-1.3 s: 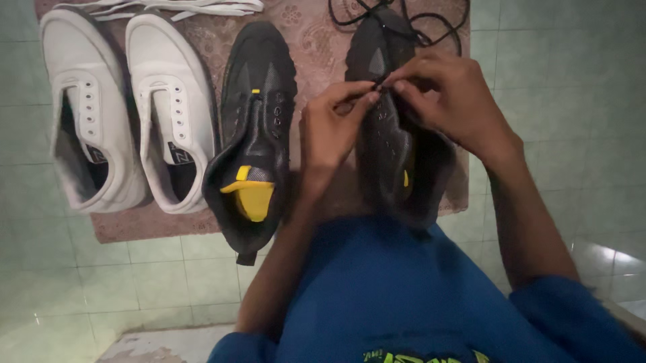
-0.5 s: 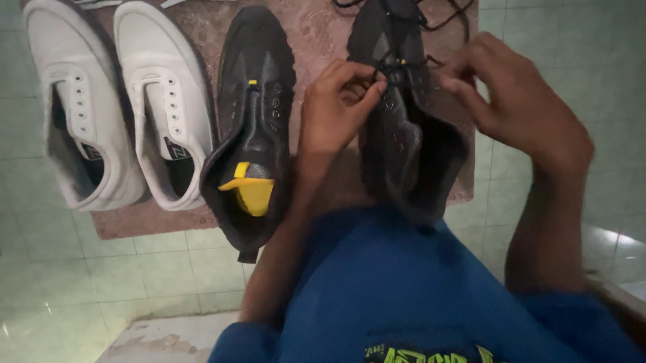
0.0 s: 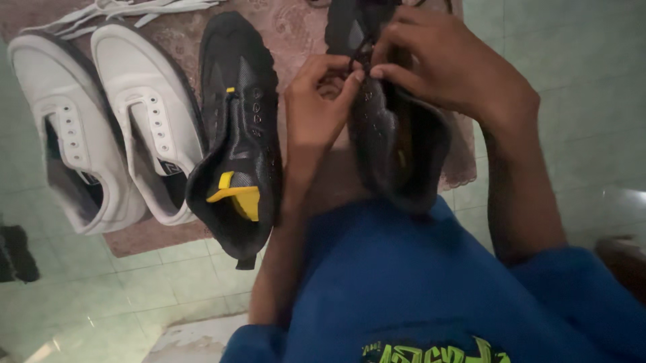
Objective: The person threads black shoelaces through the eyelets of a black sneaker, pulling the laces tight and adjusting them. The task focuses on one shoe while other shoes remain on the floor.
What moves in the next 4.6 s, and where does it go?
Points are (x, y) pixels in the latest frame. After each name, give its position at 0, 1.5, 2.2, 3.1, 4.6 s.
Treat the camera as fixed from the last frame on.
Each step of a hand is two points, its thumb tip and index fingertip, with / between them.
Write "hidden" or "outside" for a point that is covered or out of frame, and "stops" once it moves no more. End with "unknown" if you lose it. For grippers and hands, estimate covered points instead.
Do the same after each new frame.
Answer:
black shoelace: (365, 55) (376, 53) (376, 55) (388, 44) (392, 43)
right hand: (375, 76)/(384, 59) (402, 78)/(412, 64) (397, 81)/(404, 58) (408, 82)/(423, 71) (450, 76)/(458, 69)

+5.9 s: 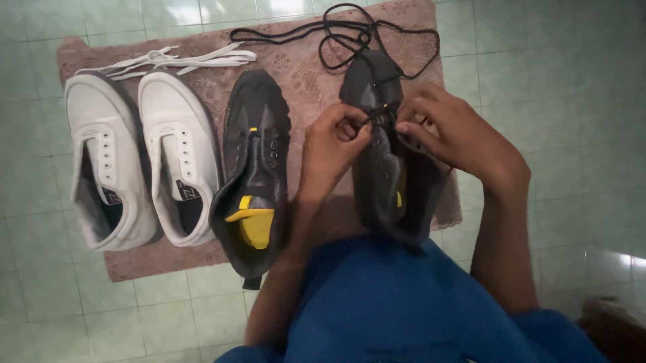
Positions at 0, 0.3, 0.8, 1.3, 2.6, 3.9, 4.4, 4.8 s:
black shoelace: (382, 111) (384, 111) (385, 112) (386, 113) (387, 113) (321, 129) (374, 107) (394, 105)
left hand: (369, 128)/(364, 119) (367, 128)/(364, 117) (373, 124)/(369, 115) (375, 120)/(370, 115) (370, 120)/(367, 115) (266, 135)/(273, 118) (338, 140)/(336, 98) (374, 114)/(368, 103)
right hand: (402, 131)/(405, 122) (404, 135)/(405, 121) (410, 137)/(414, 133) (425, 139)/(425, 134) (400, 134)/(406, 115) (367, 138)/(350, 132) (389, 111)/(399, 100) (436, 100)/(432, 102)

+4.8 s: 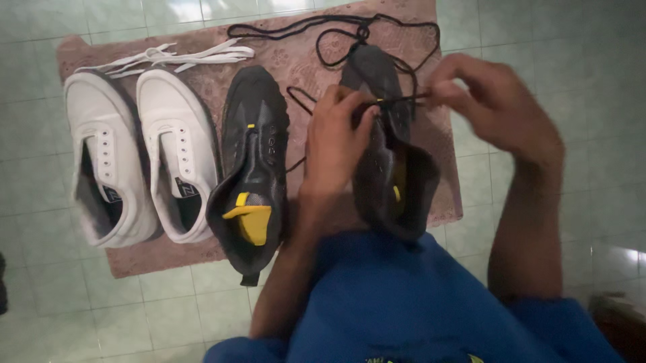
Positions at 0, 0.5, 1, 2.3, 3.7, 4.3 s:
black sneaker with yellow accents: (387, 143) (388, 143) (395, 128) (400, 145) (389, 150) (389, 147)
black shoelace: (394, 100) (456, 88) (433, 81) (413, 112) (396, 115) (390, 93)
left hand: (374, 110)/(368, 99) (367, 100)/(363, 94) (482, 139)/(478, 100) (398, 116)/(398, 102) (387, 127)/(392, 115) (351, 83)/(356, 78)
right hand: (436, 94)/(432, 96) (638, 99)/(618, 97) (543, 58)/(556, 45) (421, 121)/(419, 113) (400, 120)/(404, 116) (391, 104)/(387, 89)

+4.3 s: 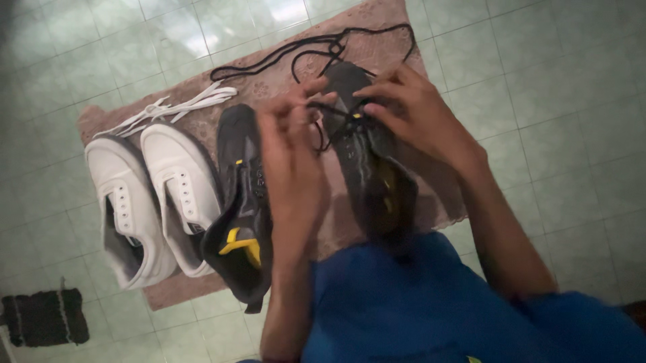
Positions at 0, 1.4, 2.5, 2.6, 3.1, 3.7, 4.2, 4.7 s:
black sneaker with yellow accents: (369, 156) (368, 148) (365, 152) (364, 151) (359, 153) (351, 155) (347, 153) (358, 152)
black shoelace: (341, 113) (356, 119) (353, 123) (352, 123) (350, 126) (335, 123) (332, 120) (405, 101)
left hand: (298, 113)/(307, 105) (366, 135)/(359, 130) (349, 160)/(344, 131) (346, 152)/(344, 129) (337, 134)/(332, 118) (331, 130)/(320, 131) (329, 131)/(323, 132) (326, 128)/(320, 131)
right hand: (369, 112)/(364, 97) (370, 123)/(372, 118) (374, 123)/(376, 118) (375, 122)/(377, 118) (379, 126)/(372, 121) (347, 128)/(339, 120) (342, 125)/(345, 112) (484, 60)/(475, 60)

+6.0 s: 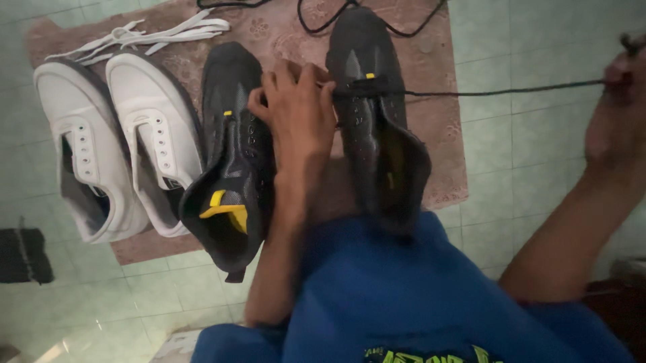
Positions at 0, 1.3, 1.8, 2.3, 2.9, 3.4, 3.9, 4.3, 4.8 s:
black shoelace: (444, 94) (407, 82) (399, 92) (396, 94) (393, 93) (389, 99) (393, 95) (351, 71) (300, 107)
left hand: (327, 83)/(321, 74) (387, 77)/(379, 78) (384, 93)/(375, 94) (389, 91)/(378, 93) (383, 96)/(385, 88) (382, 101)/(379, 91) (368, 99)/(368, 94) (277, 32)/(281, 18) (228, 75)/(211, 45)
right hand: (625, 64)/(620, 67) (416, 87)/(424, 77) (414, 103)/(418, 89) (407, 104)/(409, 93) (404, 100)/(406, 91) (395, 113)/(395, 99) (411, 95)/(399, 77) (398, 96)/(401, 87) (395, 109)/(399, 101)

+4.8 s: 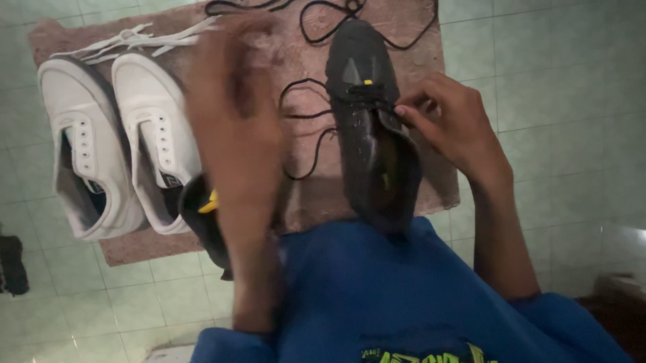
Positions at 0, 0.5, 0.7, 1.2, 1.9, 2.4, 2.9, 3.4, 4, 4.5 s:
black shoelace: (318, 96) (324, 81) (326, 80) (359, 89) (368, 92) (367, 91) (365, 85) (361, 87) (346, 82) (344, 74)
left hand: (255, 62)/(242, 33) (378, 106)/(379, 95) (375, 96)/(370, 89) (338, 60)/(336, 53) (380, 107)/(356, 102) (371, 108)/(353, 109) (365, 109)/(352, 103) (359, 114)/(340, 111) (327, 113)/(322, 69) (337, 83)/(330, 68)
right hand: (397, 111)/(401, 104) (404, 100)/(398, 101) (405, 95)/(396, 97) (397, 103)/(398, 102) (393, 93)/(398, 91) (391, 102)/(390, 92) (391, 100)/(392, 90) (398, 80)/(386, 70) (362, 96)/(357, 75) (351, 77)/(345, 55)

